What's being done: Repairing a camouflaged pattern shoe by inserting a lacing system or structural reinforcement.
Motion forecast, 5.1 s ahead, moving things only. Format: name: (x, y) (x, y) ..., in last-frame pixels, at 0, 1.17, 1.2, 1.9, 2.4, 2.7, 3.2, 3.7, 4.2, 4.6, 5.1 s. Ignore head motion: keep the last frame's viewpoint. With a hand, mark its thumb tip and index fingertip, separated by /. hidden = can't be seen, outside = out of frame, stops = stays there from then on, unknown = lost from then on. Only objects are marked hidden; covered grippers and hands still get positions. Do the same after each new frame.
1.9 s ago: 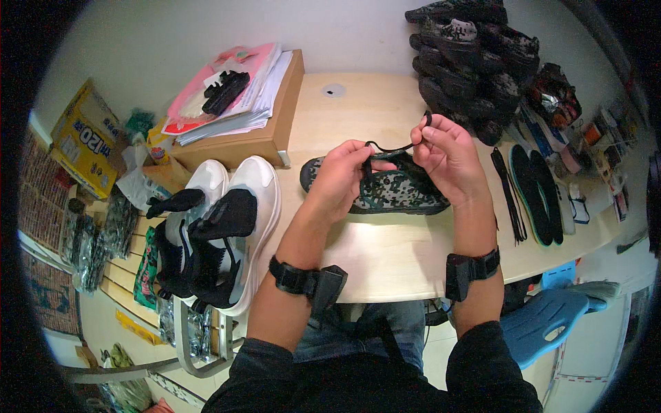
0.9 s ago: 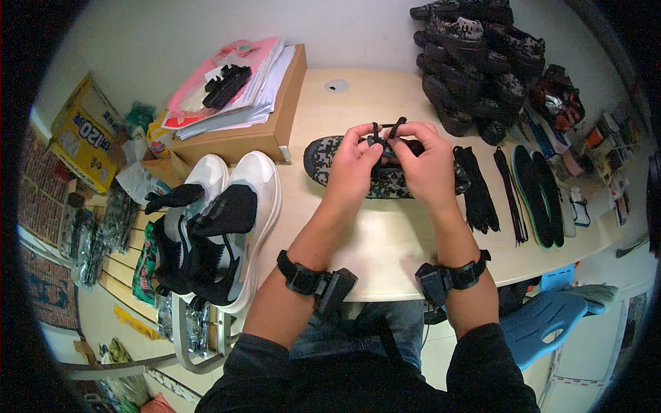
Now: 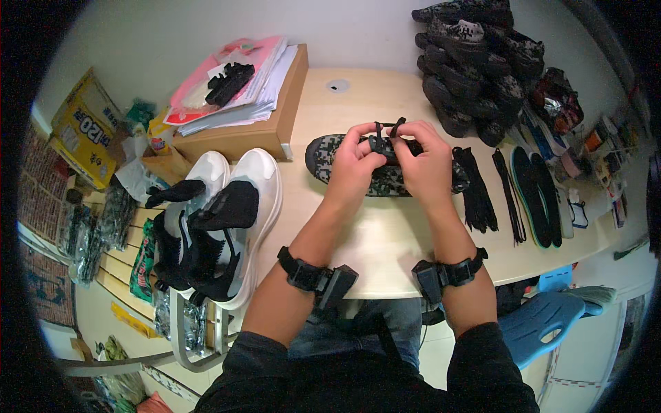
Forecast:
black shoelace: (387, 127) (391, 140) (390, 140) (444, 144) (369, 155) (368, 157) (367, 157) (380, 157) (373, 159) stops
left hand: (382, 153)/(378, 127) (389, 162)/(388, 137) (390, 162)/(389, 137) (373, 131)/(389, 134) (339, 119)/(376, 128) (344, 119)/(378, 130) (361, 133)/(371, 132) (378, 149)/(381, 139) (372, 147)/(378, 139) (369, 150)/(377, 137) (369, 152)/(377, 141)
right hand: (397, 139)/(398, 133) (419, 151)/(417, 151) (417, 153)/(414, 150) (542, 134)/(534, 130) (394, 157)/(400, 154) (393, 165)/(396, 163) (410, 143)/(415, 147) (395, 157)/(394, 153) (396, 153)/(396, 156) stops

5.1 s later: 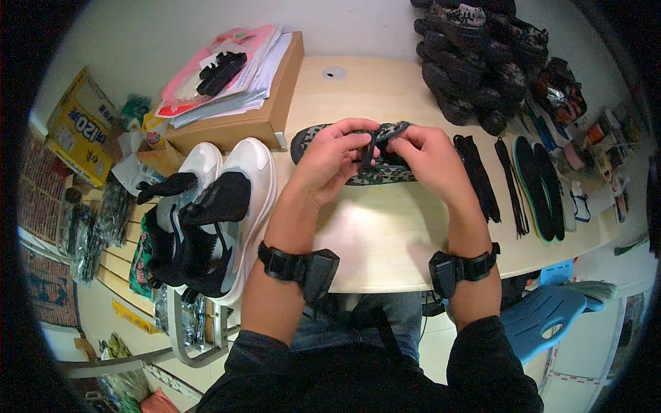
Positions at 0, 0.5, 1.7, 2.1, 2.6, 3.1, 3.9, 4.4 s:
left hand: (367, 139)/(375, 128) (365, 141)/(375, 129) (368, 145)/(361, 142) (370, 146)/(360, 146) (367, 141)/(359, 144) (354, 135)/(349, 131) (349, 139)/(349, 125) (352, 122)/(370, 116)
right hand: (393, 143)/(394, 147) (393, 142)/(395, 146) (382, 148)/(387, 150) (383, 154)/(383, 153) (382, 150)/(381, 148) (380, 144)/(378, 154) (388, 139)/(388, 156) (404, 128)/(403, 146)

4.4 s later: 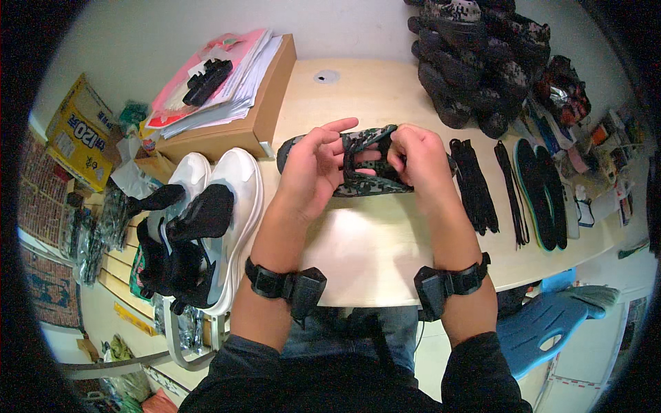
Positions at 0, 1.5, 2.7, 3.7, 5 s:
black shoelace: (349, 157) (370, 155) (370, 155) (355, 156) (350, 161)
left hand: (336, 132)/(358, 124) (364, 144)/(364, 142) (365, 146)/(367, 144) (323, 104)/(371, 127) (325, 117)/(349, 118)
right hand: (393, 135)/(392, 155) (375, 152)/(374, 162) (377, 160)/(391, 156) (384, 154)/(392, 159) (446, 123)/(454, 115)

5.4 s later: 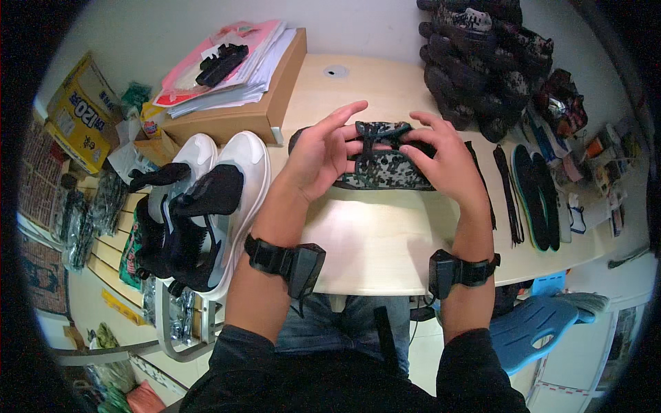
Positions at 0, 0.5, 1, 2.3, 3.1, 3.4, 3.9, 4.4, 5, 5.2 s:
camouflage shoe: (374, 159) (376, 159) (375, 158) (364, 144) stops
black shoelace: (368, 151) (369, 149) (368, 150) (389, 169) (381, 175) (375, 130) (359, 128) (337, 144) (335, 127) (333, 133)
left hand: (346, 108)/(368, 105) (351, 112)/(370, 102) (371, 137)/(375, 111) (361, 133)/(363, 111) (366, 134)/(367, 114) (359, 118)/(364, 111) (315, 91)/(353, 109) (306, 90)/(356, 107) (312, 91)/(353, 108) (315, 92)/(355, 110)
right hand: (405, 151)/(409, 139) (406, 157)/(412, 157) (418, 135)/(411, 139) (382, 138)/(371, 161) (365, 150)/(366, 155) (384, 140)/(382, 147) (402, 160)/(396, 163) (372, 201)/(377, 196) (382, 150)/(384, 140) (380, 146)/(380, 135)

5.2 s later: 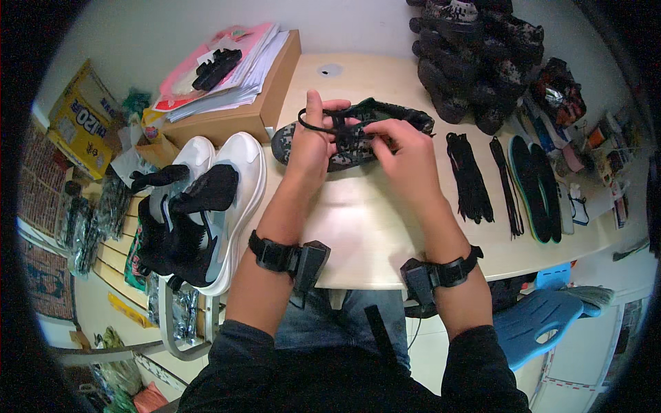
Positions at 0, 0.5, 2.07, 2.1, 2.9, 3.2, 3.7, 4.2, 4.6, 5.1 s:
camouflage shoe: (353, 136) (352, 137) (357, 142) (358, 142) (363, 146) (365, 147) (378, 138) (374, 136) (377, 132) (381, 130)
black shoelace: (324, 129) (322, 133) (431, 122) (439, 123) (363, 147) (365, 144) (421, 106) (415, 102) (402, 75) (398, 76)
left hand: (305, 91)/(346, 106) (310, 92)/(346, 107) (343, 135)/(364, 110) (343, 135)/(364, 110) (354, 129)/(368, 118) (354, 123)/(369, 117) (371, 96)/(381, 103) (368, 94)/(381, 102) (381, 110)/(387, 104) (387, 110)/(387, 109)
right hand: (371, 140)/(371, 129) (374, 141)/(371, 132) (482, 106)/(480, 94) (495, 107)/(495, 95) (397, 155)/(398, 150) (398, 150)/(402, 150) (425, 90)/(426, 91) (439, 89)/(432, 88) (421, 57)/(413, 52) (419, 71)/(413, 62)

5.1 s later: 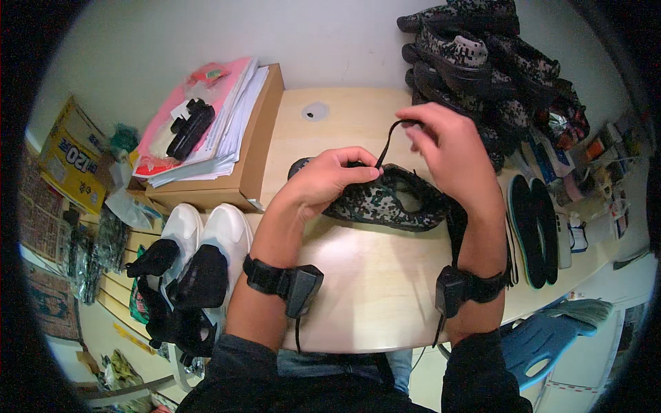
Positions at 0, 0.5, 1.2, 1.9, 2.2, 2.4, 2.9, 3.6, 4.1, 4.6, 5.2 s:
camouflage shoe: (372, 196) (361, 193) (354, 194) (361, 207) (360, 209) (361, 207) (360, 207) (363, 208) (361, 205) stops
black shoelace: (390, 134) (365, 157) (374, 144) (402, 150) (414, 143) (406, 138) (379, 141) (379, 157) (361, 145) (355, 156) (352, 166)
left hand: (378, 174)/(378, 170) (359, 153)/(361, 159) (359, 163)/(363, 166) (372, 178)/(369, 187) (362, 173)/(362, 180) (360, 167)/(360, 174) (355, 165)/(357, 173) (342, 144)/(345, 166) (357, 175)/(365, 166) (361, 181)/(365, 164) (372, 186)/(377, 165)
right hand: (415, 130)/(408, 118) (374, 159)/(367, 150) (389, 134)/(392, 130) (470, 93)/(475, 85) (515, 93)/(519, 87) (501, 99)/(506, 96) (406, 134)/(411, 132) (438, 152)/(441, 150) (374, 165)/(375, 162) (370, 171)/(370, 170) (372, 173)/(377, 178)

